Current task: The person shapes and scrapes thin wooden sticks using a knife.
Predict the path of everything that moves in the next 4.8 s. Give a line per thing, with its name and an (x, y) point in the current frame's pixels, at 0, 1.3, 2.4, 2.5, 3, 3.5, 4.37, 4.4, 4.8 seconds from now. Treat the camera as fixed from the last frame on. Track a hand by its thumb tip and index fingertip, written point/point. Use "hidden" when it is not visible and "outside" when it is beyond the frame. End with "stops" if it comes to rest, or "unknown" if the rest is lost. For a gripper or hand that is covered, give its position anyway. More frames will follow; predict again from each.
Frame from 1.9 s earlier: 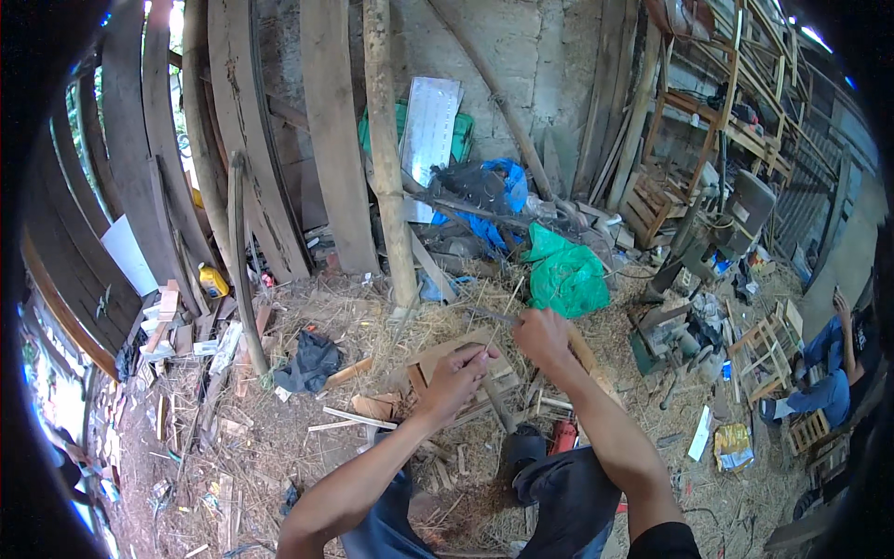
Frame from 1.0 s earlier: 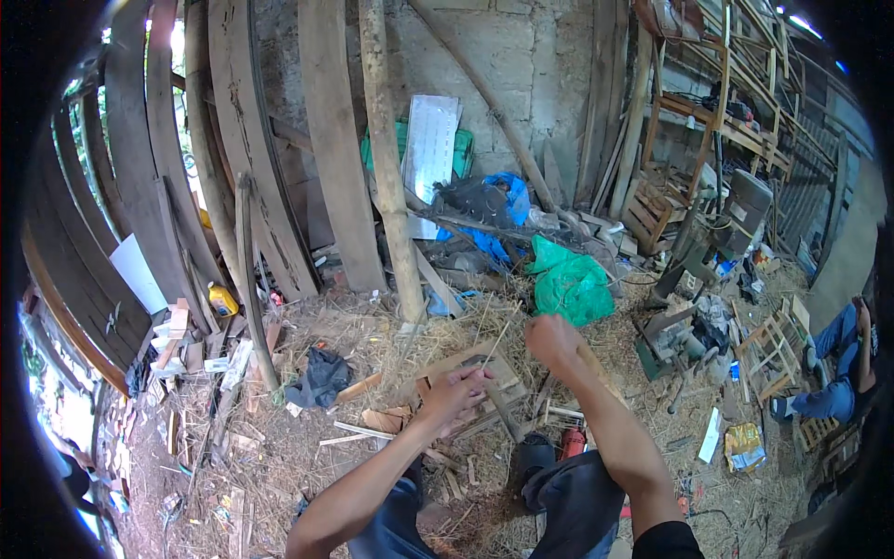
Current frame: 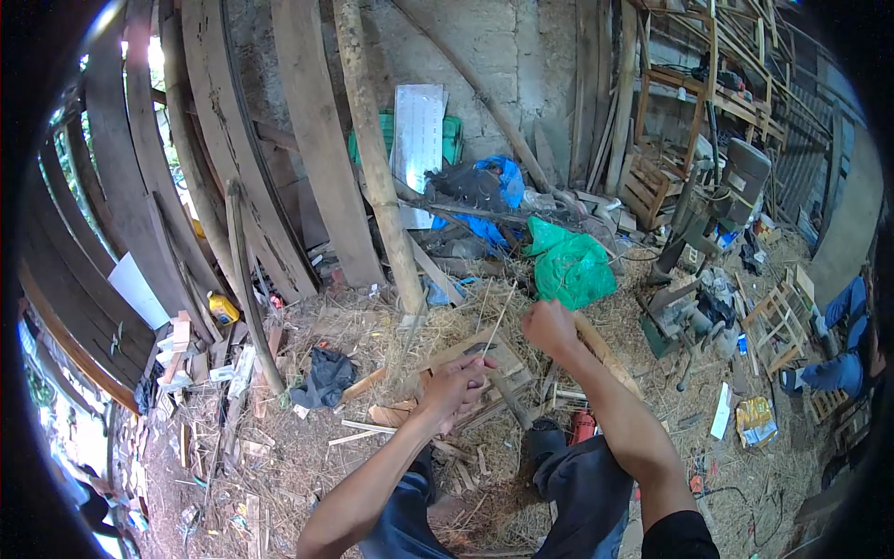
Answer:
knife with dark handle: (524, 310) (531, 301) (561, 302) (545, 304) (503, 333) (562, 296) (500, 332) (501, 331) (543, 300)
thin wooden stick: (496, 328) (494, 330) (483, 342) (481, 343) (483, 353) (477, 352) (476, 406) (477, 406) (471, 413)
left hand: (481, 362)/(492, 367) (484, 365)/(493, 365) (483, 360)/(482, 355) (481, 358)/(480, 354) (484, 364)/(486, 360) (475, 359)/(479, 354) (487, 347)/(499, 342) (489, 348)/(502, 342) (495, 366)/(507, 363)
right hand: (533, 315)/(537, 320) (537, 308)/(542, 315) (565, 307)/(568, 312) (547, 309)/(550, 315) (516, 330)/(523, 333) (547, 306)/(554, 315) (505, 335)/(514, 335) (507, 335)/(514, 335) (549, 311)/(556, 313)

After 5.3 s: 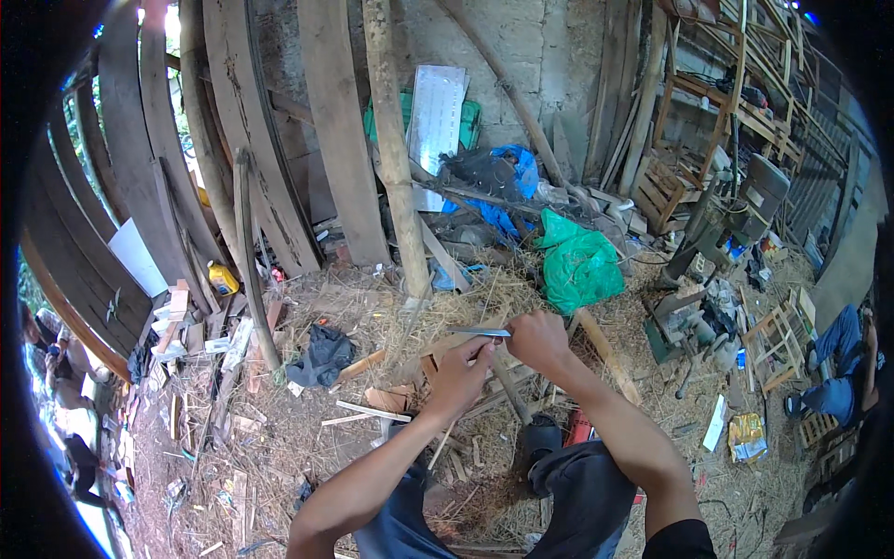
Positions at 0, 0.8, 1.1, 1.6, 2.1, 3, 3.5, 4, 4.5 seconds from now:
knife with dark handle: (499, 333) (500, 329) (561, 299) (536, 304) (537, 283) (554, 296) (524, 304) (498, 330) (573, 308)
thin wooden stick: (468, 397) (466, 387) (471, 381) (472, 366) (495, 332) (514, 327) (500, 315) (515, 309) (500, 319)
right hand: (513, 332)/(520, 335) (512, 327)/(521, 330) (560, 304)/(567, 312) (536, 318)/(543, 322) (506, 313)/(506, 313) (561, 298)/(568, 307) (529, 311)/(536, 314) (511, 324)/(520, 327) (577, 312)/(581, 316)

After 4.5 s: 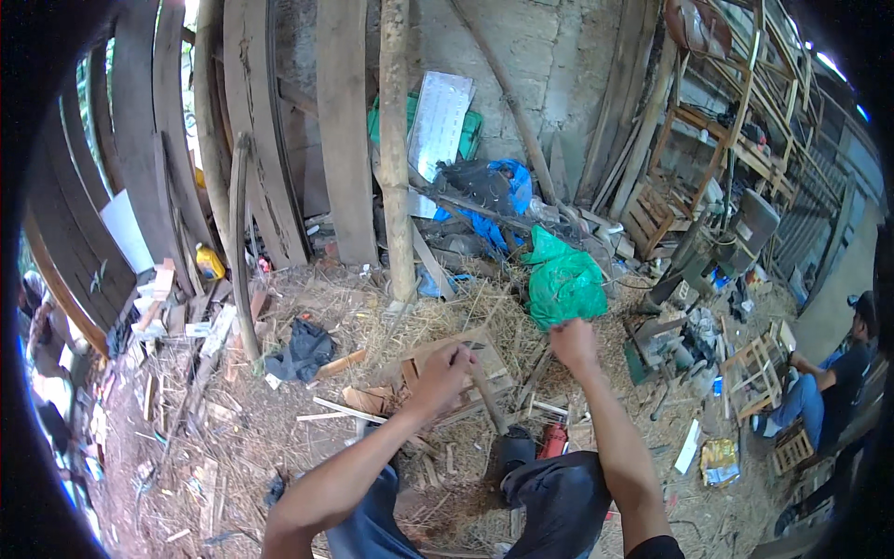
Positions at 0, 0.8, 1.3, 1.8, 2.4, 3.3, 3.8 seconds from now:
knife with dark handle: (555, 323) (534, 323) (533, 317) (520, 321) (511, 328) (513, 316) (476, 337)
thin wooden stick: (483, 328) (478, 324) (484, 332) (486, 322) (449, 293) (469, 321) (496, 291)
left hand: (471, 353)/(474, 363) (465, 353)/(470, 365) (466, 359)/(469, 367) (467, 352)/(470, 363) (459, 327)/(463, 331) (461, 358)/(463, 357) (473, 346)/(477, 349)
right hand: (559, 327)/(562, 331) (538, 328)/(543, 335) (537, 320)/(546, 325) (530, 325)/(536, 329) (492, 335)/(497, 340) (525, 321)/(520, 309) (491, 339)/(497, 344)

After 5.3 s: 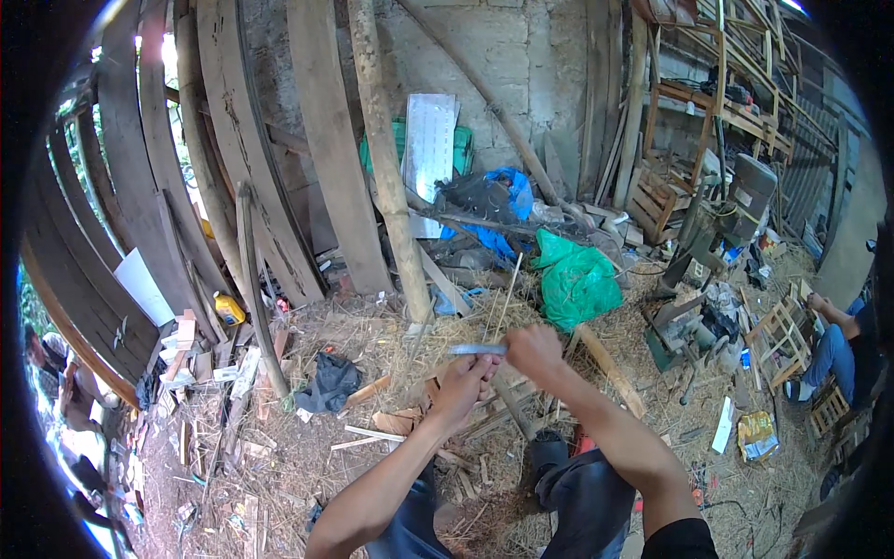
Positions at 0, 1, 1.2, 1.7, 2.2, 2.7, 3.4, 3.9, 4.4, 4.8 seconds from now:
knife with dark handle: (496, 349) (499, 350) (543, 315) (586, 314) (509, 339) (572, 319) (499, 352) (523, 331) (498, 355) (520, 327)
thin wooden stick: (506, 306) (508, 309) (521, 339) (528, 338) (511, 313) (528, 338) (507, 316) (509, 332) (491, 311) (494, 313)
left hand: (488, 358)/(498, 363) (493, 356)/(500, 365) (500, 374)/(506, 383) (496, 381)/(501, 388) (494, 362)/(498, 371) (496, 379)/(500, 390) (485, 365)/(488, 374) (486, 381)/(487, 389) (477, 365)/(479, 367) (478, 362)/(481, 366)
right hand: (510, 347)/(515, 349) (511, 342)/(518, 345) (554, 323)/(557, 327) (589, 325)/(592, 330) (517, 337)/(526, 341) (579, 321)/(584, 328) (513, 347)/(519, 350) (534, 325)/(540, 330) (515, 347)/(522, 350) (533, 326)/(539, 330)

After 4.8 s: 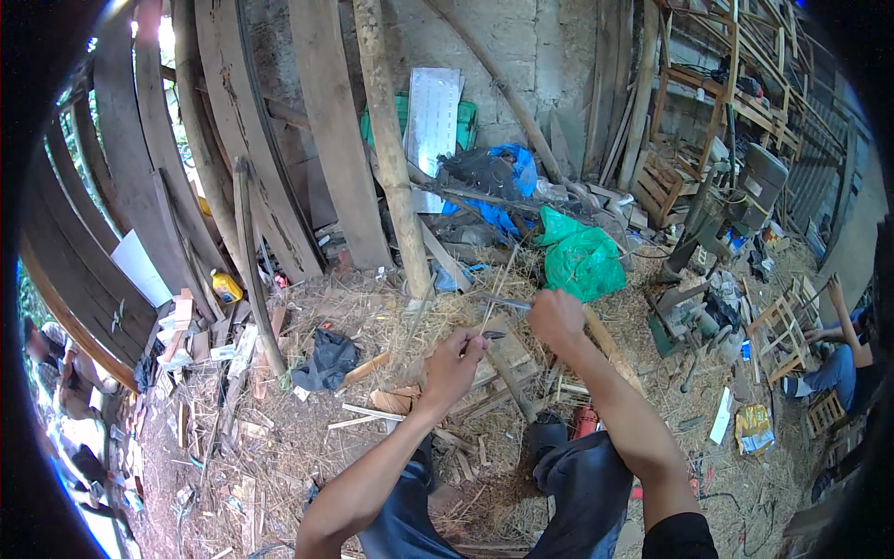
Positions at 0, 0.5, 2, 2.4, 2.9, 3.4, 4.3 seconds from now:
knife with dark handle: (524, 306) (503, 325) (587, 292) (513, 316) (516, 329) (554, 303) (508, 322)
thin wooden stick: (497, 291) (518, 296) (527, 305) (521, 285) (531, 301) (513, 305) (514, 282)
left hand: (480, 342)/(483, 346) (485, 346)/(483, 344) (485, 356)/(480, 358) (490, 344)/(494, 346) (492, 356)/(499, 362) (491, 351)/(498, 359) (493, 344)/(497, 353)
right hand: (538, 305)/(543, 310) (518, 323)/(526, 328) (584, 297)/(591, 305) (523, 318)/(524, 319) (521, 328)/(527, 330) (567, 300)/(571, 303) (523, 317)/(528, 319)

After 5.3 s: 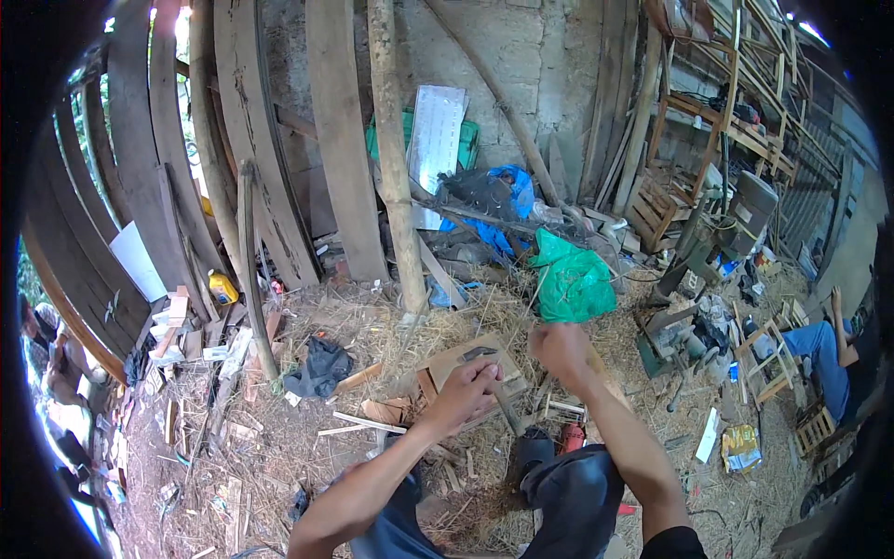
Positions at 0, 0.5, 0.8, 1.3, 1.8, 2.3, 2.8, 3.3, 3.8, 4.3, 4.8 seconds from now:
knife with dark handle: (532, 331) (573, 285) (528, 298) (487, 347) (548, 314) (508, 336) (561, 311) (550, 315) (553, 320) (547, 316) (538, 316)
thin wooden stick: (520, 321) (503, 295) (488, 296) (502, 313) (500, 316) (521, 315) (508, 320) (529, 325) (514, 323) (524, 324) (526, 313)
left hand: (495, 368)/(501, 378) (474, 354)/(478, 360) (463, 344)/(467, 347) (472, 352)/(478, 357) (472, 361)/(477, 372) (483, 365)/(485, 375) (466, 363)/(469, 374) (487, 366)/(485, 378) (475, 361)/(480, 375) (490, 363)/(496, 371) (487, 359)/(493, 359)
right hand: (540, 332)/(542, 336) (566, 292)/(574, 308) (532, 302)/(520, 306) (492, 341)/(483, 346) (549, 306)/(536, 311) (511, 330)/(502, 339) (562, 308)/(551, 309) (551, 303)/(538, 313) (542, 316)/(535, 325) (548, 303)/(531, 301) (540, 309)/(528, 311)

